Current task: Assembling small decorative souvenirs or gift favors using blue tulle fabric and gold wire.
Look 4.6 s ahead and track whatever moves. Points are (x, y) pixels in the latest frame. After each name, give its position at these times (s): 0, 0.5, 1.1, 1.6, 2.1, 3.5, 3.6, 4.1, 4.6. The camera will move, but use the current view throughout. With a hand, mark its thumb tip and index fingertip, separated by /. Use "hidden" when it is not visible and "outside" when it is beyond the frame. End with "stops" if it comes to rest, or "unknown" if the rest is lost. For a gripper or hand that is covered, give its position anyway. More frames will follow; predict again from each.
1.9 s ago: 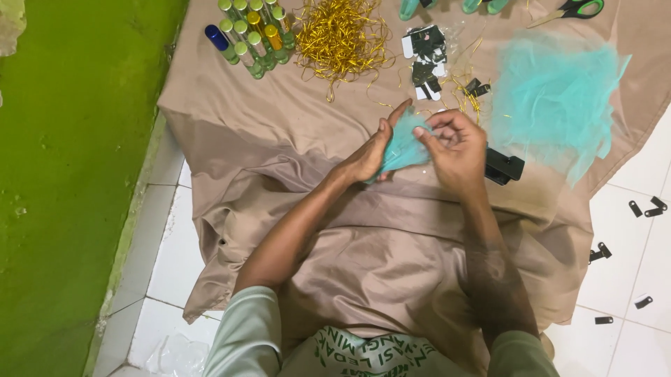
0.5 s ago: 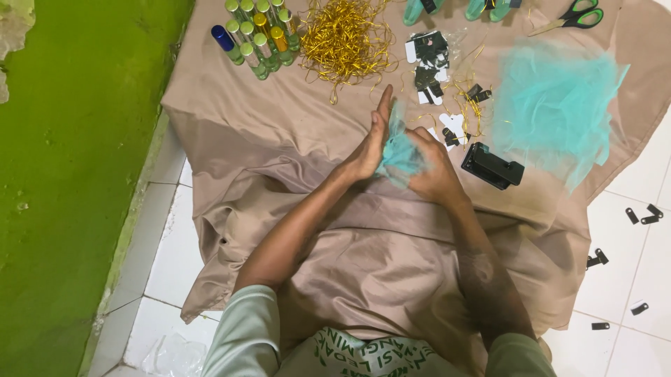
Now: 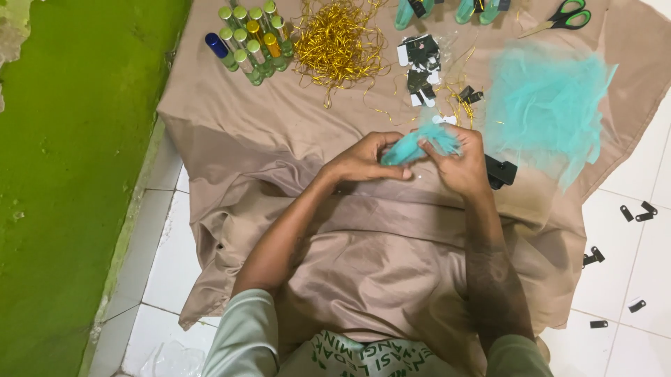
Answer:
small bottle wrapped in turquoise tulle: (411, 148) (399, 138) (403, 139) (392, 135) (399, 139) (399, 155) (399, 154) (391, 140) (401, 143)
left hand: (410, 180)/(417, 156) (413, 157)/(408, 160) (414, 165)/(401, 165) (399, 161)/(398, 155) (399, 165)/(402, 161) (391, 158)/(418, 160) (400, 181)/(417, 165) (360, 114)/(405, 145) (404, 137)/(408, 156)
right hand: (419, 137)/(421, 142) (493, 123)/(491, 119) (448, 123)/(452, 128) (404, 155)/(442, 130) (416, 149)/(433, 133) (404, 146)/(404, 156) (397, 148)/(401, 162) (401, 165)/(432, 138) (418, 136)/(424, 137)

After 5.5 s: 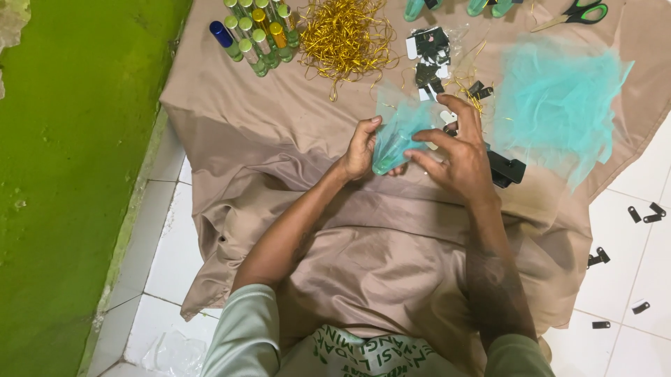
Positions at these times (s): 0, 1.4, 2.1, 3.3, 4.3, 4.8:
small bottle wrapped in turquoise tulle: (398, 141) (400, 146) (396, 147) (397, 146) (399, 155) (418, 146)
left hand: (378, 120)/(407, 148) (390, 132)/(410, 150) (364, 116)/(406, 151) (358, 113)/(419, 149) (373, 118)/(420, 161) (403, 169)/(425, 152)
right hand: (406, 150)/(417, 140) (400, 157)/(413, 137) (396, 183)/(412, 124) (390, 179)/(431, 98) (412, 153)/(420, 156) (437, 134)/(448, 136)

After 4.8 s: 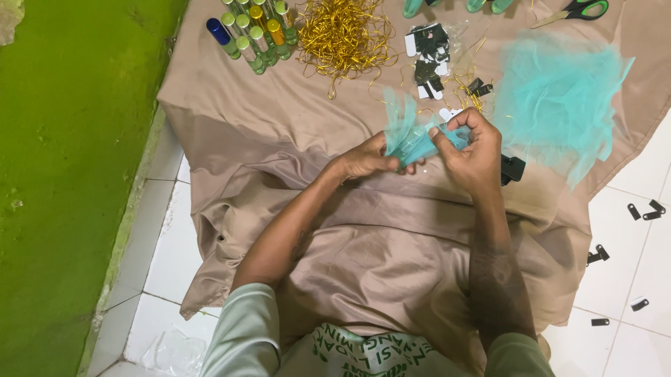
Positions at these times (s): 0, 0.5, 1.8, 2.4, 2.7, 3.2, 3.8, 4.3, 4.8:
small bottle wrapped in turquoise tulle: (417, 143) (410, 154) (407, 140) (403, 141) (402, 145) (401, 149) (403, 147) (402, 147) (409, 148)
left hand: (402, 167)/(424, 150) (421, 141)/(417, 161) (410, 165)/(414, 144) (400, 117)/(401, 140) (392, 112)/(394, 119) (399, 116)/(428, 127) (420, 164)/(425, 157) (407, 126)/(405, 143) (417, 140)/(410, 156)
right hand: (437, 132)/(448, 134) (444, 121)/(461, 106) (425, 134)/(427, 136) (436, 138)/(443, 127) (409, 150)/(427, 135) (415, 148)/(417, 145) (418, 145)/(419, 144) (416, 176)/(448, 118) (424, 137)/(427, 135)

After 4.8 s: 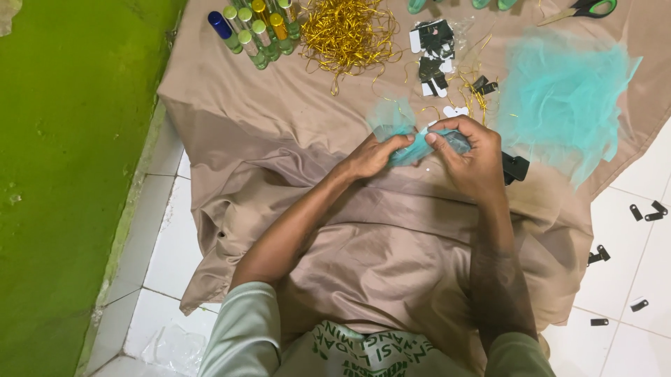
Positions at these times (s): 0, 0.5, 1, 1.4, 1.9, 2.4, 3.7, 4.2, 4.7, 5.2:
small bottle wrapped in turquoise tulle: (412, 146) (409, 141) (397, 146) (397, 145) (405, 145) (426, 134) (418, 160) (417, 160) (403, 133) (408, 140)
left hand: (420, 138)/(413, 154) (411, 141)/(410, 155) (392, 120)/(404, 156) (377, 116)/(394, 170) (394, 118)/(418, 132) (417, 139)/(415, 142) (423, 176)/(416, 157) (421, 171)/(413, 164) (415, 141)/(404, 156) (403, 147)/(400, 163)
right hand: (427, 135)/(430, 133) (437, 133)/(447, 110) (386, 179)/(411, 113) (389, 171)/(395, 125) (413, 144)/(412, 142) (426, 137)/(426, 138) (421, 169)/(415, 131) (442, 152)/(448, 116) (449, 142)/(458, 102) (390, 145)/(404, 154)

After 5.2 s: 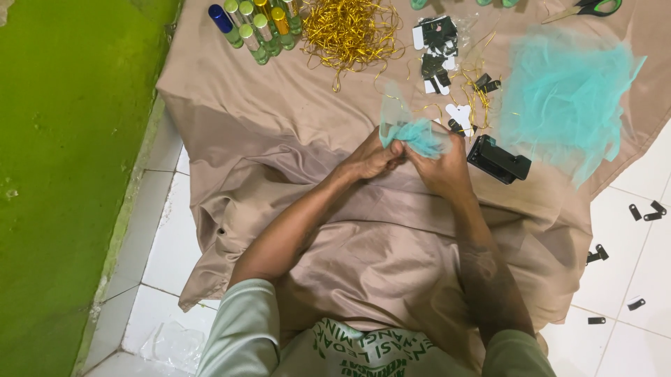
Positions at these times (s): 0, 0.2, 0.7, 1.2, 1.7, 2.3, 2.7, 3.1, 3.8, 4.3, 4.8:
small bottle wrapped in turquoise tulle: (411, 136) (413, 145) (417, 147) (406, 136) (407, 143) (418, 143) (415, 137) (414, 145) (418, 143) (426, 144) (408, 132)
left hand: (406, 144)/(402, 160) (424, 177)/(405, 164) (420, 162)/(407, 155) (419, 145)/(402, 162) (405, 149)/(387, 154) (410, 158)/(401, 147) (409, 156)/(390, 163) (411, 162)/(394, 164) (410, 131)/(404, 157) (415, 138)/(411, 156) (403, 133)/(403, 149)
right hand: (393, 142)/(407, 151) (408, 147)/(422, 160) (412, 146)/(420, 155) (449, 135)/(457, 105) (405, 144)/(406, 146) (419, 131)/(422, 133) (418, 177)/(439, 100) (404, 151)/(416, 157) (415, 139)/(423, 152) (425, 138)/(424, 133) (419, 171)/(430, 119)

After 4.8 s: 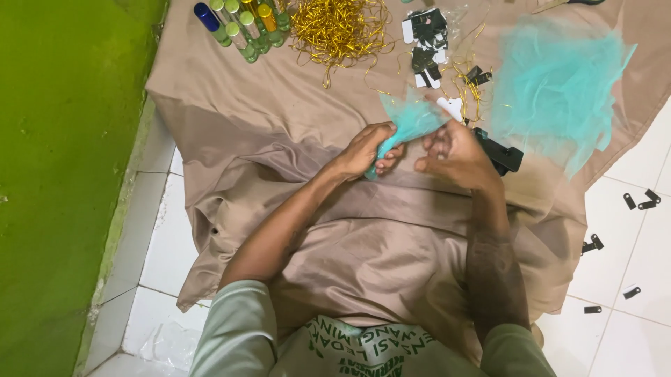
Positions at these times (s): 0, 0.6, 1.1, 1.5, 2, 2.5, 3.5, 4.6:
small bottle wrapped in turquoise tulle: (402, 129) (418, 144) (417, 144) (418, 138) (418, 142) (412, 153) (403, 135) (354, 80)
left hand: (397, 129)/(397, 146) (409, 140)/(402, 158) (402, 130)/(392, 156) (401, 142)/(416, 126) (411, 145)/(418, 131) (415, 146)/(400, 159) (398, 136)/(374, 152) (351, 72)/(358, 82)
right hand: (413, 167)/(424, 115) (389, 153)/(407, 153) (411, 147)/(412, 154) (423, 141)/(416, 138) (426, 144)/(413, 136) (425, 146)/(412, 142) (467, 115)/(473, 119) (426, 147)/(450, 142)

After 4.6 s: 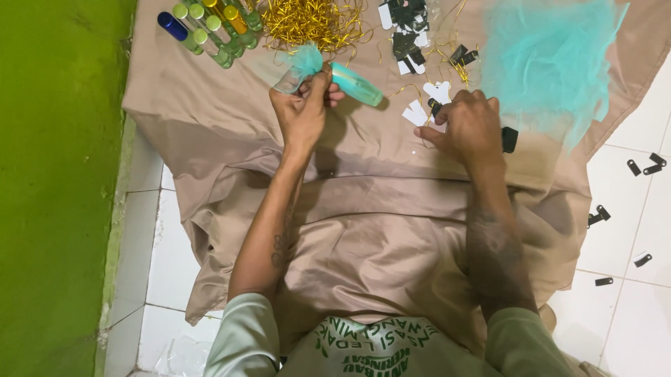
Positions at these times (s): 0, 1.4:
small bottle wrapped in turquoise tulle: (330, 75) (377, 98)
left hand: (325, 68)/(335, 77) (389, 105)/(390, 109)
right hand: (416, 135)/(440, 127) (386, 131)/(388, 130)

